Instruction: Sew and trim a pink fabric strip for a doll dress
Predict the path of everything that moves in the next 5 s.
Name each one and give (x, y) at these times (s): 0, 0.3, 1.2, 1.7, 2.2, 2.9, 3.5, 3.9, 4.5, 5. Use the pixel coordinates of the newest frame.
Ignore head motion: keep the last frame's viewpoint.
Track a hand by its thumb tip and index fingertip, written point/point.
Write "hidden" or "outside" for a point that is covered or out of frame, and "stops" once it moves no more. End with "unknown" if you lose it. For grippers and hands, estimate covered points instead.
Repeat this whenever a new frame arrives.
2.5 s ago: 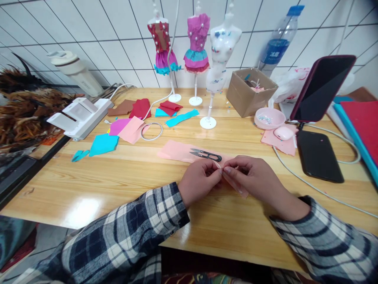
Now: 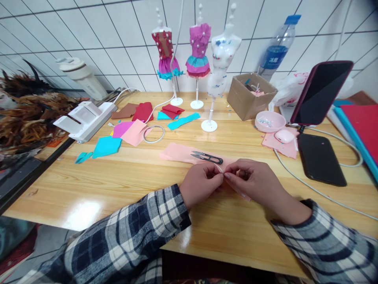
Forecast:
long pink fabric strip: (202, 160) (202, 161) (205, 160) (208, 164) (208, 167) (211, 170) (205, 174) (216, 180) stops
thin white tape backing strip: (219, 168) (219, 168) (219, 170) (222, 172) (206, 159) (199, 142) (197, 135) (246, 83) (256, 87) (256, 89)
left hand: (225, 177)/(223, 182) (224, 178)/(223, 182) (225, 179)/(224, 183) (228, 180)/(224, 185) (231, 188)/(225, 193) (231, 194)/(229, 200) (187, 195)/(181, 197) (184, 170)/(186, 170) (180, 174)/(188, 168) (182, 174)/(187, 167)
right hand: (227, 174)/(224, 176) (226, 174)/(227, 179) (224, 174)/(222, 177) (226, 167)/(224, 168) (205, 150)/(204, 151) (202, 136)/(201, 137) (205, 138)/(204, 137) (264, 84)/(265, 84) (265, 90)/(262, 89) (268, 89)/(272, 90)

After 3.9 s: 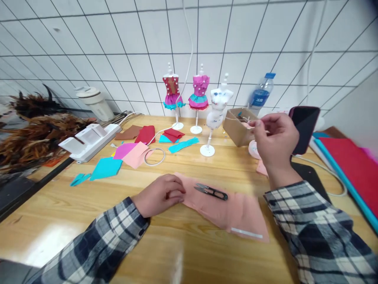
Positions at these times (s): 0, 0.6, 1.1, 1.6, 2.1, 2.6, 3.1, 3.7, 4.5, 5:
thin white tape backing strip: (241, 121) (249, 121) (249, 122) hidden hidden hidden hidden hidden hidden hidden
thin white tape backing strip: (246, 234) (246, 234) (246, 234) (234, 235) hidden hidden hidden hidden hidden hidden
left hand: (185, 197)/(187, 196) (181, 200)/(189, 194) (183, 201)/(189, 193) (191, 204)/(191, 199) (191, 202)/(193, 196) (190, 201)/(193, 196) (190, 201)/(193, 196) (190, 201)/(193, 196) (191, 202)/(191, 195) (196, 233)/(201, 209)
right hand: (255, 124)/(256, 124) (257, 124)/(254, 122) (259, 124)/(263, 125) (227, 239)/(230, 228) (245, 232)/(234, 217) (248, 229)/(237, 218) (231, 232)/(229, 207) (233, 221)/(230, 208) (231, 220)/(230, 207) (230, 219)/(235, 208)

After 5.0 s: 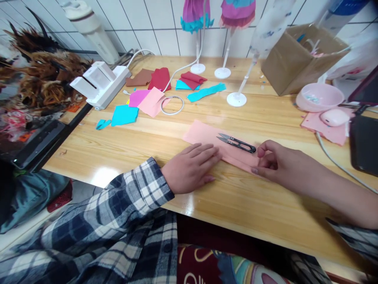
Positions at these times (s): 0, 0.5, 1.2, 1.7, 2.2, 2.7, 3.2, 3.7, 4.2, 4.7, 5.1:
long pink fabric strip: (239, 155) (239, 157) (237, 158) (239, 157) (242, 158) (248, 158) (242, 157) (243, 154) (233, 144) (220, 143) (219, 120)
black thread snips: (237, 144) (237, 144) (237, 144) (237, 144) (237, 144) (237, 144) (237, 144) (237, 144) (230, 133) (220, 128) (224, 113)
left hand: (216, 177)/(222, 158) (215, 177)/(221, 155) (218, 179)/(225, 160) (218, 180)/(224, 160) (217, 178)/(228, 161) (235, 196)/(247, 172) (239, 200)/(250, 171) (236, 188)/(247, 162) (241, 167)/(251, 192) (249, 174)/(262, 189) (232, 152)/(227, 157)
right hand: (253, 169)/(260, 160) (252, 168)/(260, 161) (250, 172)/(249, 156) (247, 179)/(235, 164) (261, 187)/(251, 168) (266, 188)/(262, 173) (263, 178)/(270, 187) (277, 189)/(272, 185) (267, 184)/(262, 186) (231, 143)/(218, 137) (221, 121)/(213, 115)

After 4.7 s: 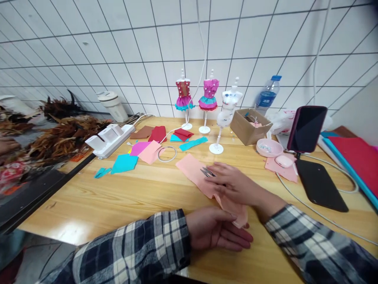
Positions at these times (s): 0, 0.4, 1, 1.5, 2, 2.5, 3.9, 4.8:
long pink fabric strip: (208, 186) (206, 167) (210, 173) stops
black thread snips: (208, 173) (210, 159) (214, 166) stops
left hand: (235, 214)/(248, 229) (217, 194)/(215, 199) (223, 193)/(219, 212) (226, 205)/(222, 212) (223, 209)/(223, 217) (220, 207)/(225, 215) (219, 202)/(217, 211) (220, 203)/(214, 214)
right hand: (216, 186)/(206, 181) (207, 168)/(201, 161) (226, 197)/(223, 201) (231, 204)/(229, 207) (224, 204)/(221, 203) (224, 202)/(221, 201) (223, 199)/(218, 201) (224, 199)/(220, 202)

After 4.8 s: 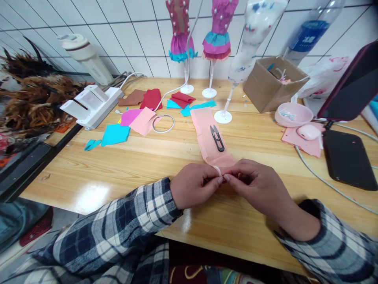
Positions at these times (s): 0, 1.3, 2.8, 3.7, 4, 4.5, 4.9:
thin white tape backing strip: (218, 170) (217, 169) (218, 172) (219, 176) (219, 177) (220, 181) (216, 153)
left hand: (222, 180)/(215, 191) (218, 178)/(214, 188) (221, 181)/(218, 190) (220, 185)/(217, 194) (219, 185)/(216, 195) (219, 187)/(216, 196) (216, 191)/(215, 200)
right hand: (227, 176)/(222, 179) (226, 178)/(220, 177) (225, 177)/(221, 179) (223, 182)/(222, 185) (223, 182)/(222, 186) (224, 180)/(226, 182) (222, 148)/(221, 149)

